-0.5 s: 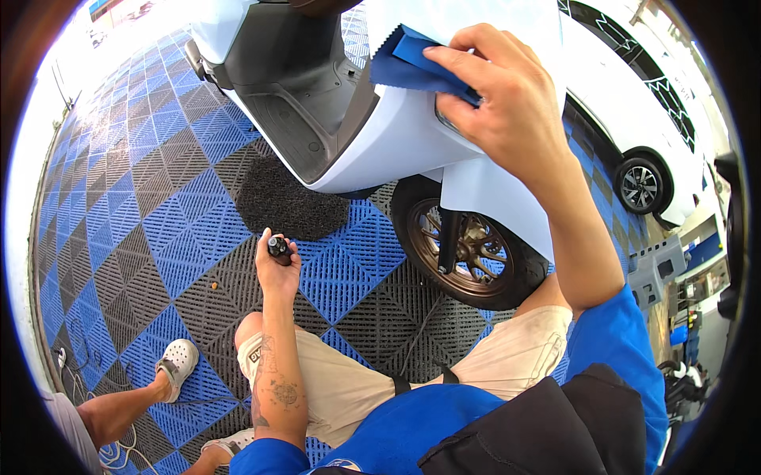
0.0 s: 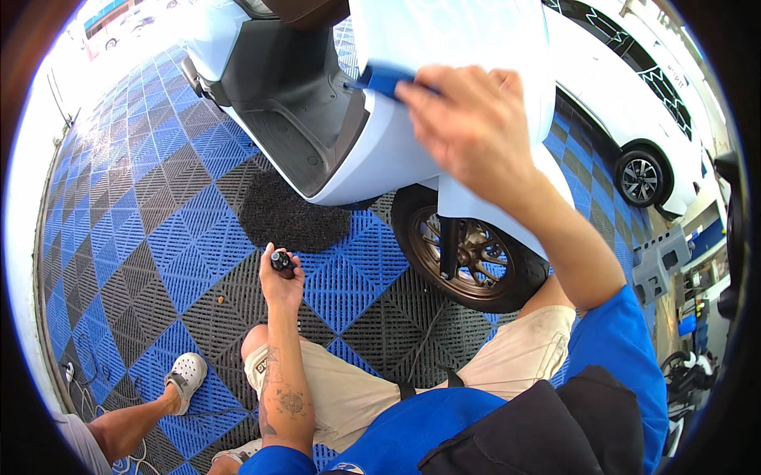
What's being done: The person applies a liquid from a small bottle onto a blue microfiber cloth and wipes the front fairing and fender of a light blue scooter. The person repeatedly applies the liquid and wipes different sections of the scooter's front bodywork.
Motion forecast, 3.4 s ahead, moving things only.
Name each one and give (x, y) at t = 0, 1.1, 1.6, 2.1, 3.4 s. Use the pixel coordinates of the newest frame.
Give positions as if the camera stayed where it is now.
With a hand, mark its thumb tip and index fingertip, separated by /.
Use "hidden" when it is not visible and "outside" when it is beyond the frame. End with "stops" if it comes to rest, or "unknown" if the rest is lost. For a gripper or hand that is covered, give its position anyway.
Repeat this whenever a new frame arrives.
blue microfiber cloth with applicator block: (390, 81) (483, 125) (511, 150) (505, 146) (436, 369)
small black bottle: (282, 262) (277, 264) (282, 264) (282, 262) (401, 275)
left hand: (266, 243)/(279, 251) (261, 245)/(273, 253) (266, 243)/(279, 251) (266, 244)/(278, 251) (413, 252)/(411, 272)
right hand: (417, 126)/(405, 108) (485, 162)/(489, 120) (484, 163)/(505, 138) (483, 166)/(504, 140) (440, 380)/(440, 365)

